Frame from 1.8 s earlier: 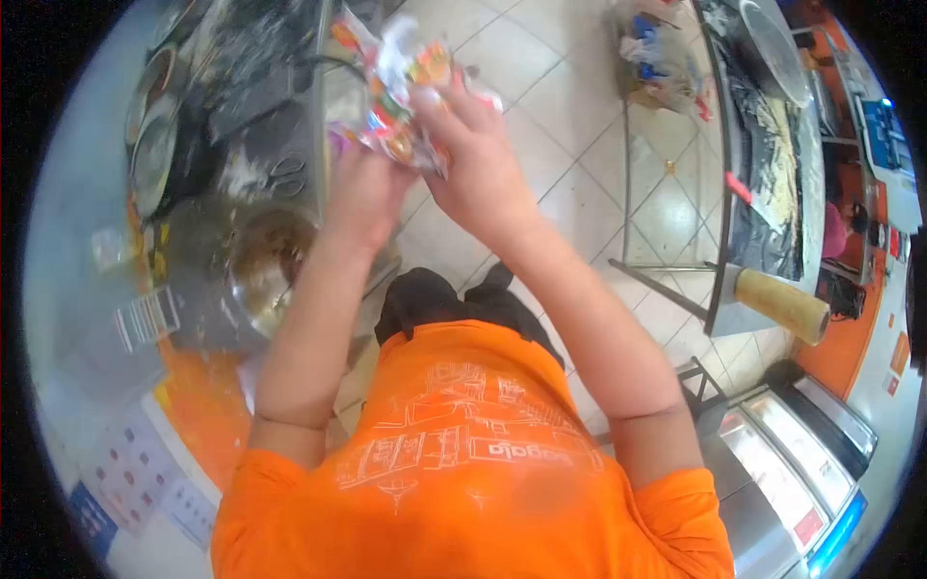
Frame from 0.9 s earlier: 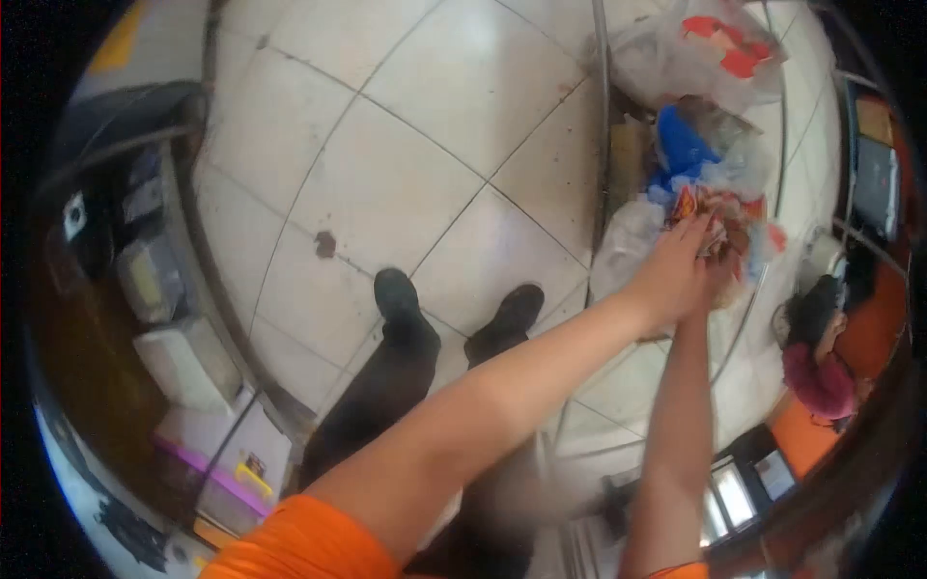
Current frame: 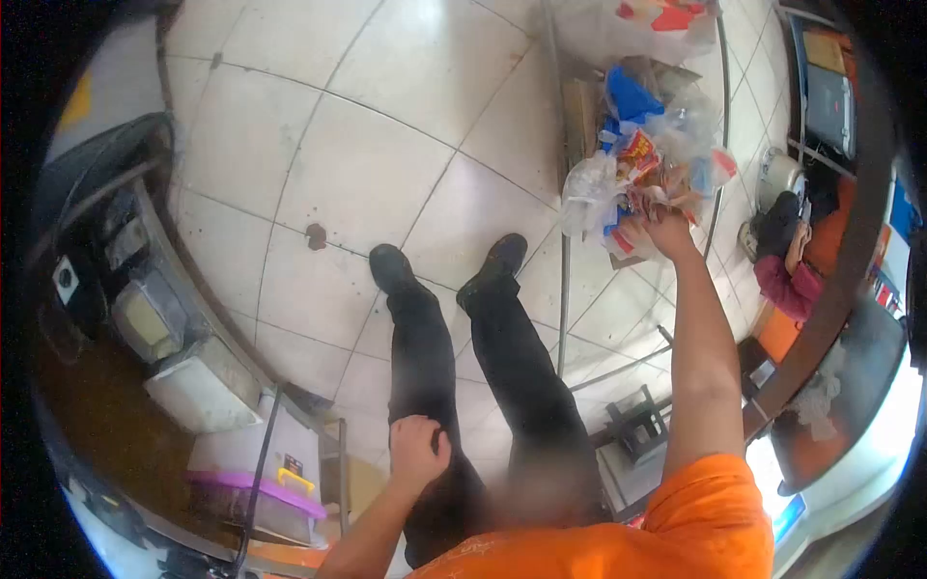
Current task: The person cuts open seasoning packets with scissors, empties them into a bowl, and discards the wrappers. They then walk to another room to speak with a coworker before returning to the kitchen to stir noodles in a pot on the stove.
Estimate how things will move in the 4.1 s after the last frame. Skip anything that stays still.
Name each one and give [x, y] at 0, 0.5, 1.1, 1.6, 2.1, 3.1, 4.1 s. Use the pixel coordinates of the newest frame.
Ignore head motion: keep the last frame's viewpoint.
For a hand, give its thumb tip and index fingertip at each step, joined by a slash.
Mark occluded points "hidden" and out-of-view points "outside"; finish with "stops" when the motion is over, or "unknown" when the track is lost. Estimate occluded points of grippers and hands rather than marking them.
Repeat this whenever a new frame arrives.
left hand: [442, 433]/[436, 424] [441, 433]/[436, 432] [389, 574]/[383, 552] [414, 530]/[418, 523] [423, 523]/[416, 516] outside outside
right hand: [642, 215]/[651, 200] [632, 241]/[636, 236] [621, 443]/[583, 372] [396, 509]/[445, 470] [140, 367]/[149, 335] outside outside

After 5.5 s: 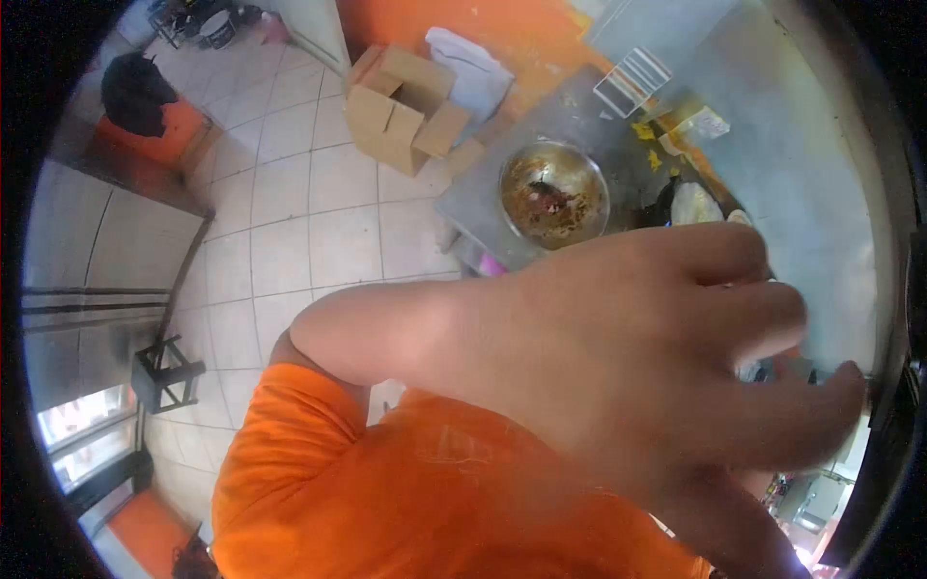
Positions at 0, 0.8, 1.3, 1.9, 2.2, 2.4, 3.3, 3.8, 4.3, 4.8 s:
long-handled mesh strainer: hidden [743, 258] [721, 252] [695, 230] [700, 231] [709, 240] [706, 235] [766, 221] [832, 234] [799, 240]
left hand: [738, 501]/[820, 407] [443, 313]/[453, 297] [367, 357]/[363, 352] [362, 358]/[361, 357] [345, 330]/[344, 327] [392, 311]/[392, 310] [394, 331]/[392, 328] [359, 354]/[360, 350] [394, 325]/[393, 328] [374, 344]/[372, 337]
right hand: [778, 364]/[776, 357] [774, 380]/[774, 365] [762, 315]/[763, 312] [705, 315]/[701, 311] [704, 317]/[698, 312] [710, 336]/[716, 323] [722, 325]/[716, 313] [793, 358]/[798, 331] [794, 389]/[811, 363] [771, 384]/[785, 363]

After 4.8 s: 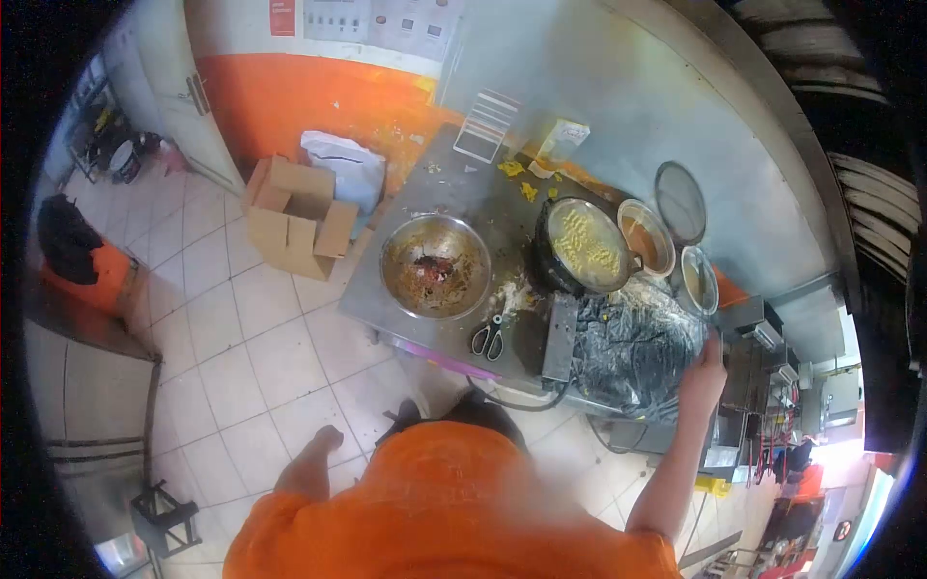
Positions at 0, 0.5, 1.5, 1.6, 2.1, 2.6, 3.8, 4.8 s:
long-handled mesh strainer: [679, 203] [680, 214] [654, 234] [657, 233] [665, 241] [655, 255] [664, 242] [664, 242]
left hand: [333, 447]/[330, 441] [337, 447]/[336, 442] [388, 398]/[388, 394] [411, 384]/[407, 383] [503, 352]/[501, 350] [506, 343]/[505, 340] [549, 290]/[542, 288] [636, 205]/[626, 201]
right hand: [700, 349]/[706, 324] [693, 358]/[699, 333] [662, 363]/[664, 346] [666, 363]/[667, 348] [667, 377]/[670, 363] [679, 382]/[681, 358] [693, 345]/[694, 331] [698, 350]/[699, 338]

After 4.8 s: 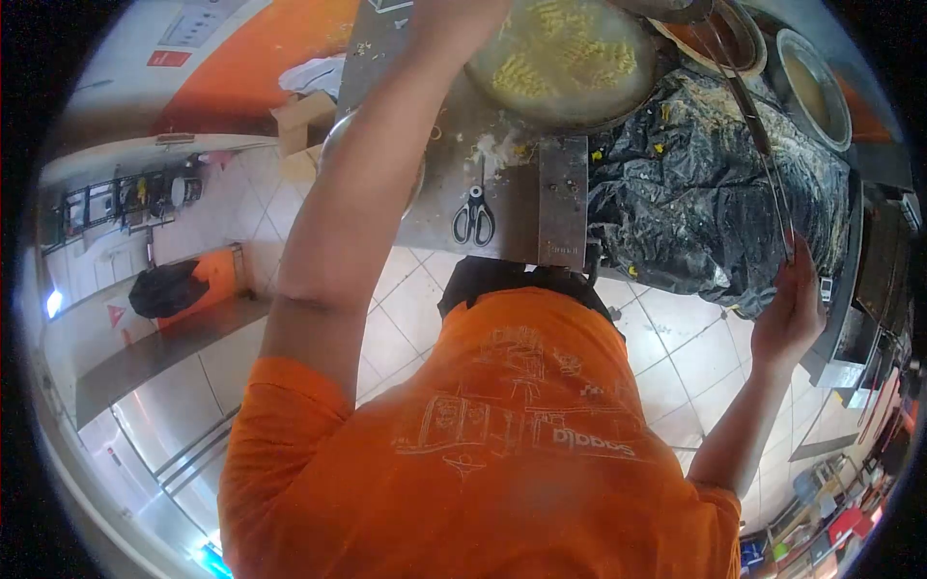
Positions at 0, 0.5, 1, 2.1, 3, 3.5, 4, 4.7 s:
long-handled mesh strainer: [674, 7] [648, 15] [638, 25] [655, 13] [646, 24] [574, 46] [566, 32] [566, 32]
left hand: outside outside [520, 36]/[508, 15] outside [521, 43]/[505, 3] [428, 349]/[415, 337] [431, 395]/[434, 393] [354, 387]/[356, 387]
right hand: [790, 261]/[794, 234] [783, 250]/[784, 219] [767, 232]/[768, 198] [781, 260]/[785, 223] [768, 239]/[764, 209] [672, 188]/[647, 179] [682, 364]/[684, 364] [471, 288]/[486, 283]

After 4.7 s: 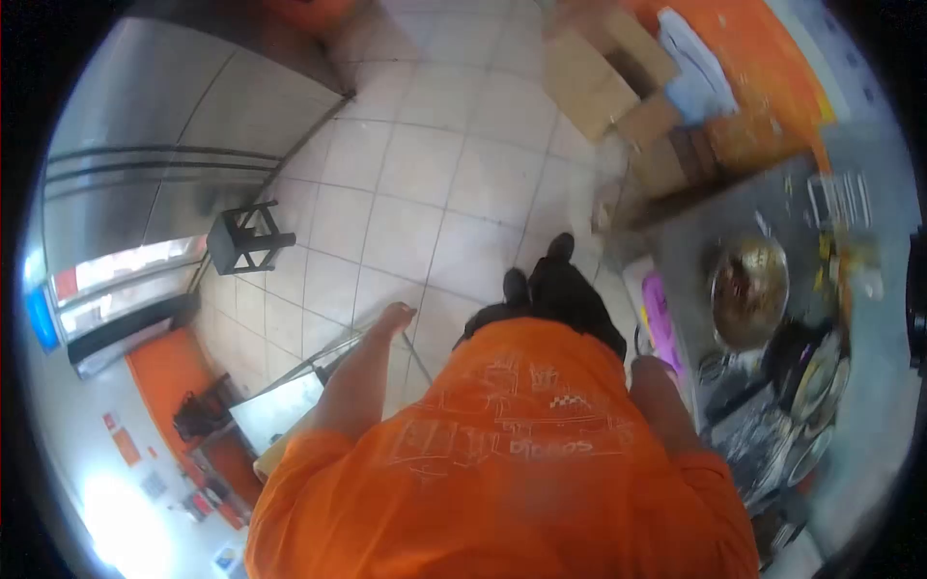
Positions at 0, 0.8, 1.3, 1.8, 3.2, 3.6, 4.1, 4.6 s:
left hand: [419, 308]/[414, 306] [425, 190]/[433, 190] outside outside outside outside outside outside

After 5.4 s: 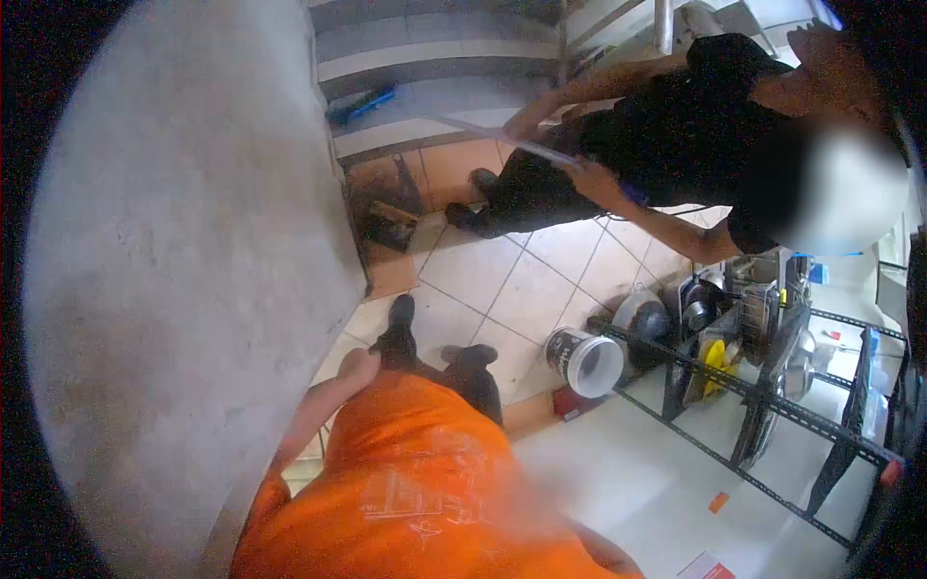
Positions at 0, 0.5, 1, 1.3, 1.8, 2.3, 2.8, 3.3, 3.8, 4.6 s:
left hand: [376, 348]/[368, 362] [370, 355]/[363, 356] [377, 355]/[377, 356] [373, 342]/[365, 355] [372, 356]/[366, 354] [370, 360]/[367, 364] [370, 432]/[365, 433] [370, 481]/[379, 484] outside unknown
right hand: [513, 464]/[512, 463] [517, 474]/[517, 472] [503, 466]/[504, 465] [501, 460]/[502, 458] [505, 459]/[507, 457] [507, 447]/[510, 444] [497, 389]/[502, 378] [430, 448]/[414, 423] outside unknown

